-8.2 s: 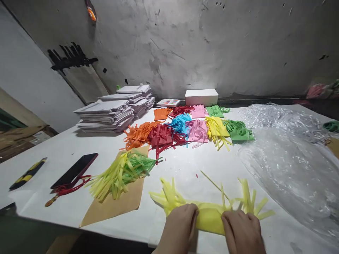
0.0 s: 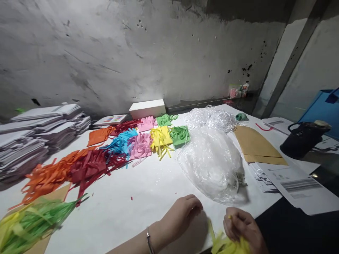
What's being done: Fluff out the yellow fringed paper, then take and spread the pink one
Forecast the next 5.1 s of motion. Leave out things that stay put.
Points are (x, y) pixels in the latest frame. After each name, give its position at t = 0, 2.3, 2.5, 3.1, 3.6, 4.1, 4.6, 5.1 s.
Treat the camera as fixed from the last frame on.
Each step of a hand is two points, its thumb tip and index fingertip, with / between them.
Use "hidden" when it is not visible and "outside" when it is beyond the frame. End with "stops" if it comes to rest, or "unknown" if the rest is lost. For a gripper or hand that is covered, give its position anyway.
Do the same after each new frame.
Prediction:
yellow fringed paper: (230, 246) outside outside stops
left hand: (199, 212)/(203, 216) outside outside (132, 165)/(130, 165) (133, 162)/(138, 158) (133, 160)/(135, 159) (132, 161)/(134, 161) (133, 164)/(134, 161)

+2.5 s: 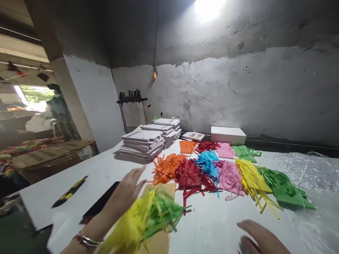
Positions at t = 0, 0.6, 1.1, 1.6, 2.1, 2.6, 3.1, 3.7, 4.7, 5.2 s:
pink fringed paper sheet: hidden hidden hidden hidden hidden (231, 178) (231, 182) (238, 184) (249, 201) (252, 252)
stack of pink fringed paper: (230, 177) (230, 177) (229, 172) (229, 172) (230, 172) (228, 170) (228, 170) (227, 170) (231, 159) (230, 168)
left hand: (146, 177)/(149, 170) (222, 189)/(220, 187) (225, 187)/(230, 184) (225, 185)/(229, 185) (225, 186)/(228, 186) (225, 189)/(228, 187) (227, 186)/(230, 187) (226, 176)/(226, 179) (229, 155)/(227, 155) outside
right hand: (244, 234)/(236, 224) (232, 191)/(228, 191) (237, 185)/(234, 188) (239, 186)/(237, 187) (232, 189)/(234, 194) (231, 189)/(231, 192) (235, 186)/(235, 188) (236, 196)/(226, 191) (267, 223)/(257, 224) unknown

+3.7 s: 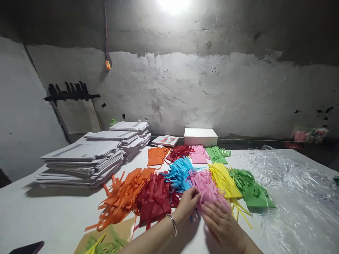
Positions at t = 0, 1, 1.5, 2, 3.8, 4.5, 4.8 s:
pink fringed paper sheet: (213, 202) (225, 223) outside outside outside outside outside
stack of pink fringed paper: (202, 183) (205, 170) (204, 181) stops
left hand: (200, 194)/(200, 197) (202, 170)/(201, 168) outside outside outside outside outside
right hand: (211, 221)/(200, 217) (244, 247)/(235, 252) unknown

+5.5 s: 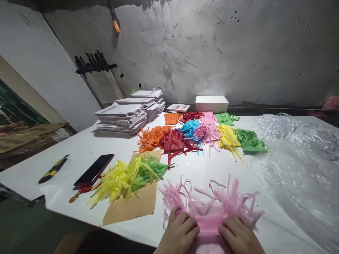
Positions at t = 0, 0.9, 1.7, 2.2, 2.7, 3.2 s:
left hand: (199, 229)/(200, 231) (202, 222)/(200, 224) (190, 219)/(194, 220) (199, 222)/(198, 229) (197, 228)/(197, 234) (208, 228)/(202, 232)
right hand: (223, 231)/(220, 234) (209, 223)/(208, 231) (225, 215)/(224, 218) (208, 224)/(206, 233) (224, 228)/(220, 232) (217, 222)/(216, 229)

